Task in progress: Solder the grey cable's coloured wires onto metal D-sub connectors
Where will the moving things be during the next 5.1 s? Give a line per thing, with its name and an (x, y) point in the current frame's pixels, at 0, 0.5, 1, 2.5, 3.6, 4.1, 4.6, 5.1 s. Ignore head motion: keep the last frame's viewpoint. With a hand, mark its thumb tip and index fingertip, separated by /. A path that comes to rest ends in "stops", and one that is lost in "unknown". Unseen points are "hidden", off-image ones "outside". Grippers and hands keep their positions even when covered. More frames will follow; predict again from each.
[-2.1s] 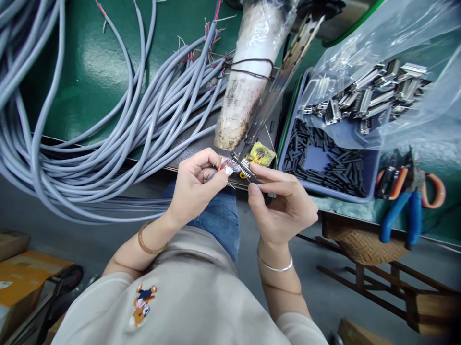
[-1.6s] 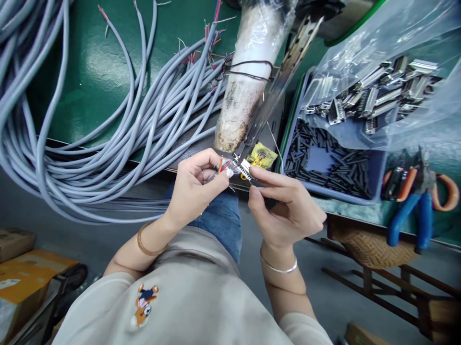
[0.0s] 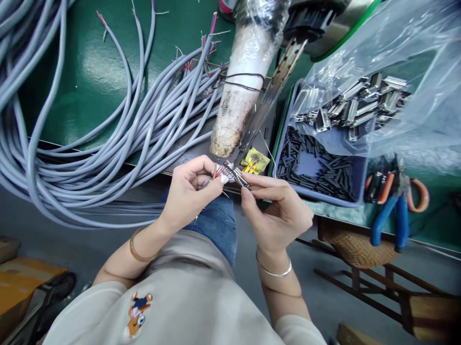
grey cable with coloured wires: (218, 172) (218, 171) (219, 169) (218, 173) (215, 177) (217, 172) (217, 173) (217, 184)
metal D-sub connector: (238, 176) (236, 174) (237, 174) (236, 174) (233, 176) (234, 169) (233, 171) (232, 187)
left hand: (239, 181)/(217, 182) (239, 174)/(218, 181) (238, 171)/(223, 180) (237, 180)/(218, 183) (233, 183)/(217, 185) (234, 173)/(221, 180) (234, 176)/(218, 182) (225, 191)/(217, 185)
right hand: (241, 188)/(247, 197) (239, 184)/(244, 193) (236, 184)/(241, 192) (237, 186)/(241, 195) (240, 193)/(243, 197) (239, 184)/(244, 191) (233, 187)/(237, 193) (239, 194)/(242, 201)

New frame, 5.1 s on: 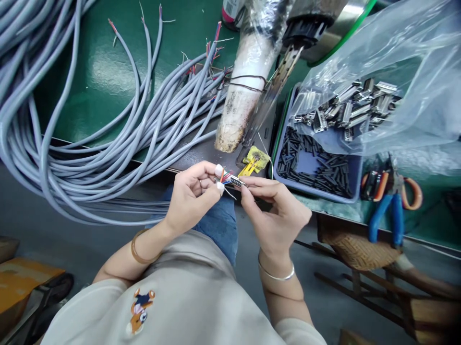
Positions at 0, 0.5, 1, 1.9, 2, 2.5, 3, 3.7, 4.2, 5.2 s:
grey cable with coloured wires: (222, 177) (231, 190) (231, 191) (224, 195) (224, 195) (223, 195) (226, 196) (228, 196) (226, 196) (230, 202)
metal D-sub connector: (236, 181) (240, 196) (239, 191) (239, 187) (241, 187) (241, 188) (241, 187) (239, 189) (236, 188) (239, 196)
left hand: (230, 184)/(222, 179) (239, 204)/(235, 194) (237, 203)/(235, 197) (236, 199)/(240, 192) (236, 201)/(241, 194) (232, 197)/(245, 192) (236, 198)/(235, 194) (245, 205)/(231, 194) (242, 200)/(230, 195) (241, 208)/(234, 205)
right hand: (242, 188)/(245, 195) (258, 198)/(253, 185) (244, 198)/(237, 183) (253, 196)/(254, 181) (248, 195)/(246, 188) (238, 207)/(234, 204) (233, 211)/(230, 208) (238, 200)/(239, 193) (235, 199)/(235, 200) (244, 200)/(246, 213)

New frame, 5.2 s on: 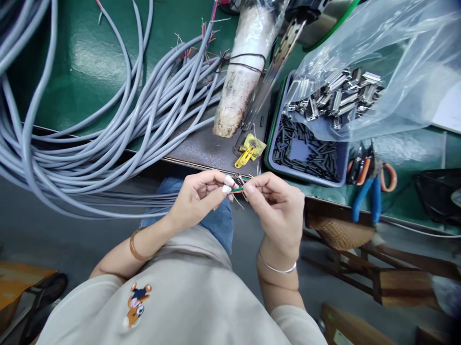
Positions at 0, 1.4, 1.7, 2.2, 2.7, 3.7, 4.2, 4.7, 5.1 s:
grey cable with coloured wires: (229, 188) (219, 179) (226, 176) (224, 158) (223, 151) (220, 152) (223, 151) (225, 161) (226, 171)
metal D-sub connector: (239, 181) (232, 177) (236, 170) (234, 153) (238, 149) (236, 151) (238, 149) (239, 155) (243, 166)
left hand: (242, 192)/(234, 190) (228, 185)/(212, 181) (238, 185)/(221, 178) (239, 163)/(220, 165) (236, 153)/(220, 158) (233, 156)/(220, 160) (233, 155)/(221, 159) (234, 167)/(221, 169) (237, 177)/(222, 176)
right hand: (243, 186)/(245, 198) (289, 199)/(313, 182) (243, 182)/(246, 185) (241, 173)/(245, 179) (242, 164)/(247, 169) (238, 165)/(244, 171) (240, 159)/(244, 163) unknown

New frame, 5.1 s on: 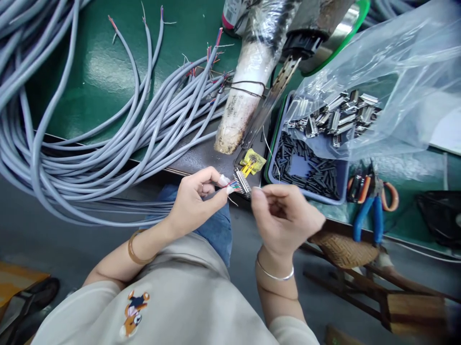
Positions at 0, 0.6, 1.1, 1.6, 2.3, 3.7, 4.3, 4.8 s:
grey cable with coloured wires: (225, 186) (227, 174) (224, 166) (223, 169) (224, 166) (227, 216) (220, 224) (221, 207)
metal D-sub connector: (242, 182) (239, 171) (239, 166) (240, 169) (239, 167) (246, 220) (243, 218) (235, 201)
left hand: (236, 193)/(222, 190) (239, 179)/(220, 178) (239, 172)/(221, 170) (235, 173)/(220, 174) (235, 170)/(223, 172) (239, 224)/(219, 211) (234, 231)/(233, 232) (237, 220)/(227, 208)
right hand: (255, 190)/(257, 195) (243, 186)/(246, 194) (242, 180)/(247, 186) (240, 183)/(245, 191) (238, 179)/(244, 189) (241, 228)/(246, 238) (247, 209)/(253, 217) (230, 214)/(227, 212)

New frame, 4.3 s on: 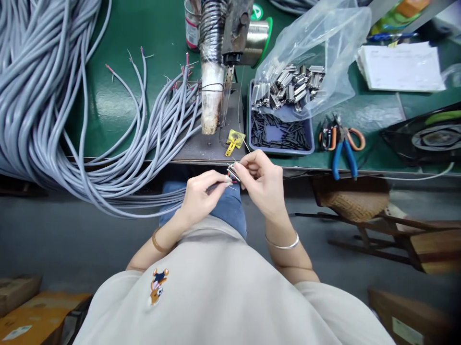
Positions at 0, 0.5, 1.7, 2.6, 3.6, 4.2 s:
grey cable with coloured wires: (220, 183) (218, 172) (214, 163) (208, 149) (210, 148) (211, 155)
metal D-sub connector: (234, 173) (226, 165) (222, 158) (220, 142) (219, 141) (220, 146)
left hand: (230, 184)/(231, 187) (230, 175)/(223, 173) (224, 161)/(214, 165) (220, 144)/(213, 148) (214, 148)/(217, 152) (216, 154)/(219, 157)
right hand: (233, 165)/(241, 171) (226, 175)/(223, 174) (232, 168)/(233, 172) (228, 151)/(229, 155) (227, 149)/(227, 154) (228, 154)/(227, 159)

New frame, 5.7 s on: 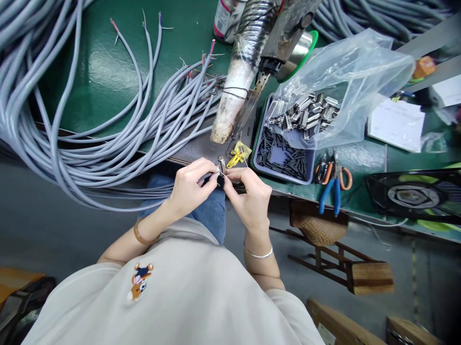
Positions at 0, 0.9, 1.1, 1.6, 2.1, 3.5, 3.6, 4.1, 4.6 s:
grey cable with coloured wires: (212, 176) (219, 204) (227, 210) (208, 189) (215, 189) (211, 187) (211, 185) (210, 184) (210, 167)
metal D-sub connector: (223, 167) (239, 193) (243, 206) (222, 177) (235, 181) (229, 172) (232, 172) (229, 170) (224, 156)
black heat-shrink sleeve: hidden hidden hidden hidden (279, 158) (226, 189) (232, 185) (230, 184) (227, 171)
left hand: (214, 174)/(220, 177) (229, 207)/(232, 210) (232, 214)/(236, 220) (217, 191)/(216, 191) (226, 189)/(225, 190) (221, 192)/(224, 179) (224, 189)/(226, 180) (224, 183)/(222, 182) (222, 167)/(215, 169)
right hand: (228, 177)/(227, 183) (291, 178)/(284, 182) (286, 161)/(284, 166) (280, 161)/(280, 162) (276, 157)/(281, 160) (231, 190)/(232, 180) (252, 188)/(255, 175) (239, 178)/(237, 183) (235, 169)/(238, 176)

